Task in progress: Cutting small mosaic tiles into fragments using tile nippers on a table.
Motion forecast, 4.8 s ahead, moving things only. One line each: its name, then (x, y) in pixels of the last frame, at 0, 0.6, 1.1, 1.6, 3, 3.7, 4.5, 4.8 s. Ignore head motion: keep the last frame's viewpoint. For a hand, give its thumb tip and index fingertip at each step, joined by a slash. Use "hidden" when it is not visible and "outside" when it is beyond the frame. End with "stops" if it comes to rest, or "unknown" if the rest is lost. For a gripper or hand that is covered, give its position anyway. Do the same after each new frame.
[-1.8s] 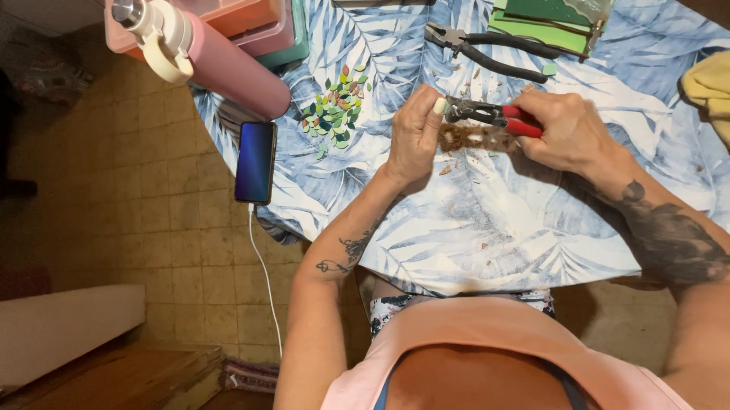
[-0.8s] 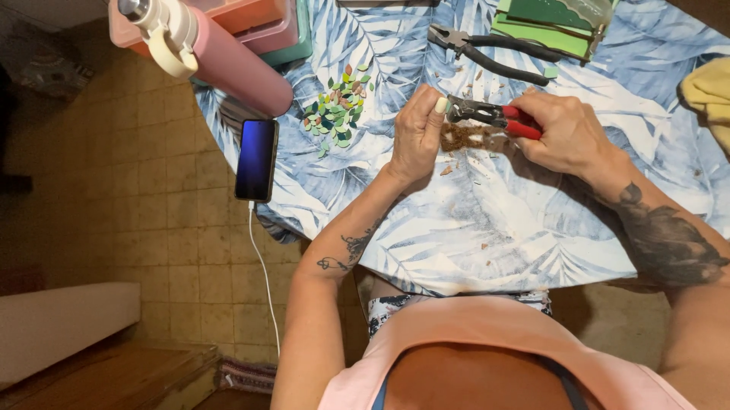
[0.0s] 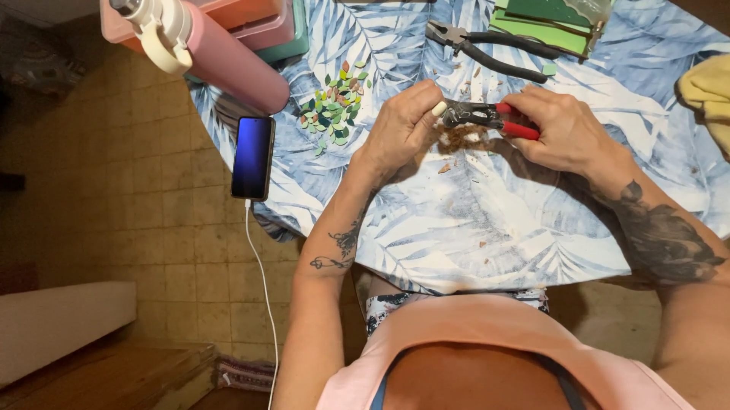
right hand: (515, 138)/(505, 107) (518, 129)/(512, 106) (518, 133)/(512, 104) (531, 126)/(532, 120) (519, 128)/(512, 107) (516, 136)/(512, 105) (513, 136)/(507, 100) (511, 136)/(508, 96)

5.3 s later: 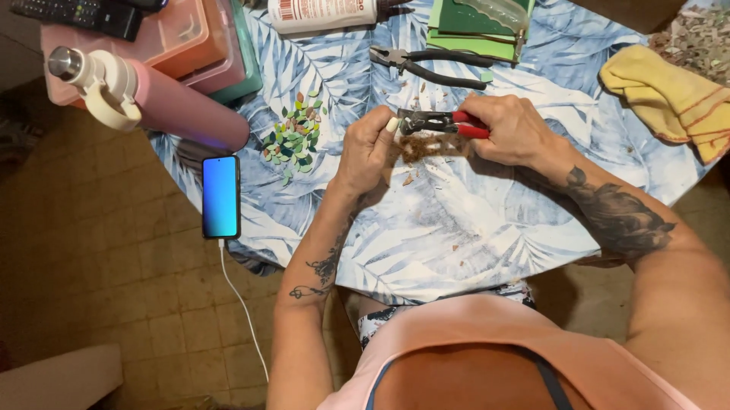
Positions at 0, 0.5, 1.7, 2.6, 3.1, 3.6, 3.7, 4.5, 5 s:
red-handled tile nippers: (444, 122) (438, 119) (456, 117) (457, 112) (437, 123) (439, 126) (439, 127) (445, 124) (445, 110)
small green tile fragment: (400, 124) (395, 117) (426, 142) (425, 134) (390, 123) (391, 130) (392, 130) (392, 128) (383, 120)
left hand: (391, 122)/(393, 137) (385, 118)/(391, 137) (418, 144)/(425, 149) (415, 132)/(419, 150) (381, 117)/(383, 134) (382, 122)/(384, 136) (382, 121)/(386, 135) (383, 121)/(391, 134) (374, 119)/(388, 128)
right hand: (469, 138)/(462, 119) (460, 143)/(452, 111) (439, 143)/(432, 123) (436, 150)/(433, 122) (459, 144)/(447, 120) (464, 148)/(447, 117) (466, 148)/(449, 118) (469, 144)/(452, 119) (470, 133)/(456, 110)

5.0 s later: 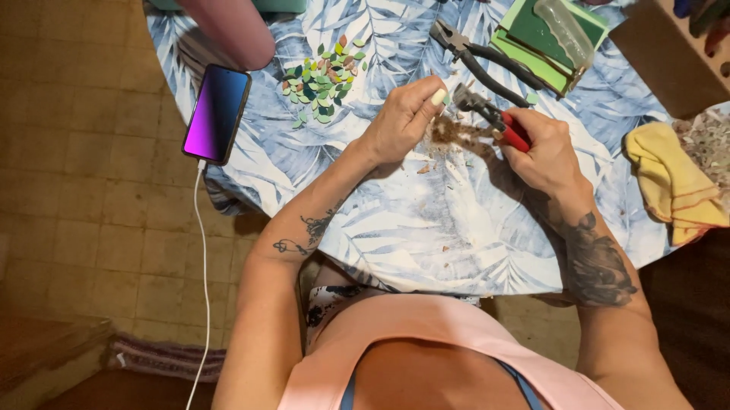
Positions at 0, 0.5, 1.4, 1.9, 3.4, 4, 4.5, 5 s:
red-handled tile nippers: (492, 114) (506, 103) (538, 106) (562, 94) (672, 192) (640, 124) (585, 69) (585, 64)
small green tile fragment: (444, 99) (447, 98) (484, 110) hidden hidden hidden hidden hidden
left hand: (437, 95)/(444, 109) (426, 85)/(446, 112) (450, 100)/(486, 124) (325, 109)/(339, 119) (538, 135)/(519, 94) (526, 116)/(520, 104) (535, 123)/(536, 104) (525, 116)/(520, 114)
right hand: (505, 145)/(502, 118) (513, 137)/(514, 111) (500, 128)/(520, 106) (518, 118)/(531, 107) (608, 202)/(610, 190) (573, 152)/(576, 132) (534, 113)/(537, 89) (537, 102)/(538, 79)

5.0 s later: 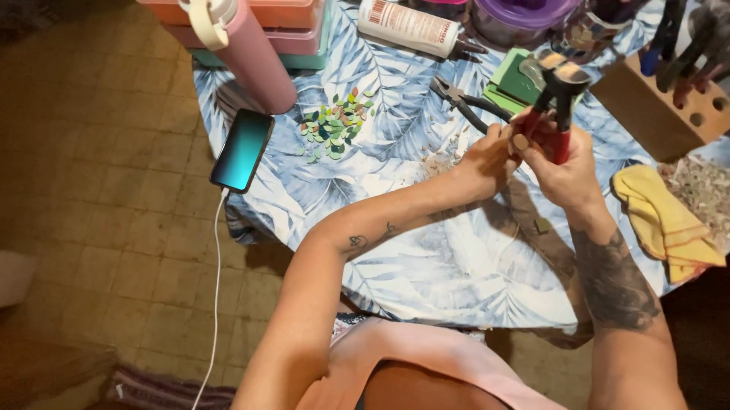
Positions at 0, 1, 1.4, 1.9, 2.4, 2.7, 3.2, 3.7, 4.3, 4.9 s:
red-handled tile nippers: (554, 108) (498, 140) (498, 142) (495, 144) (489, 146) stops
small square green tile: hidden (447, 104) (447, 108) (449, 111) (454, 121) (454, 122) (456, 124) (452, 130) stops
left hand: (515, 154)/(510, 152) (446, 114)/(450, 97) (444, 112)/(449, 101) (444, 110)/(448, 98) (447, 116)/(450, 104) (450, 118)/(452, 106) (451, 119)/(452, 113) (445, 123)/(451, 135) stops
right hand: (516, 139)/(517, 121) (515, 164)/(512, 141) (515, 168)/(511, 141) (505, 168)/(505, 142) (499, 174)/(500, 144) stops

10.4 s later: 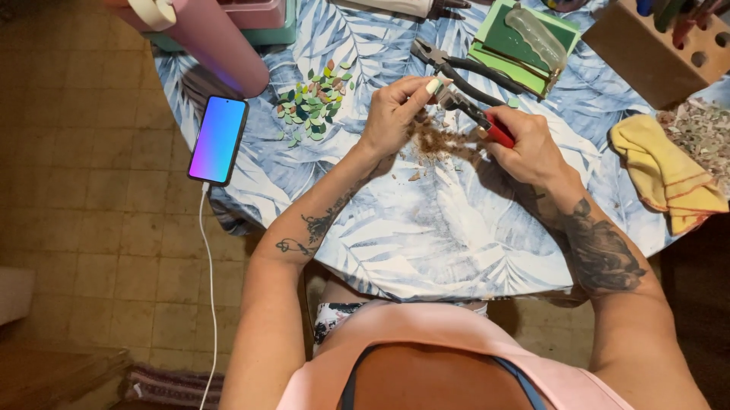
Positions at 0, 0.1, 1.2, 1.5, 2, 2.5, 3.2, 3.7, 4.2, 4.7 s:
small square green tile: (441, 80) (439, 80) (427, 82) (433, 93) (434, 98) (437, 99) (439, 97) (435, 105) stops
left hand: (431, 86)/(442, 81) (431, 87)/(440, 83) (417, 80)/(429, 64) (425, 86)/(430, 84) (428, 88)/(433, 87) (430, 90)/(436, 85) (416, 83)/(425, 92) (428, 98)/(425, 110) stops
right hand: (490, 145)/(481, 122) (492, 144)/(484, 122) (485, 131)/(486, 124) (483, 136)/(483, 117) (481, 137)/(483, 113) (481, 136)/(483, 111) (484, 136)/(485, 120) (486, 144)/(483, 116) (495, 141)/(489, 122) (501, 137)/(500, 136)

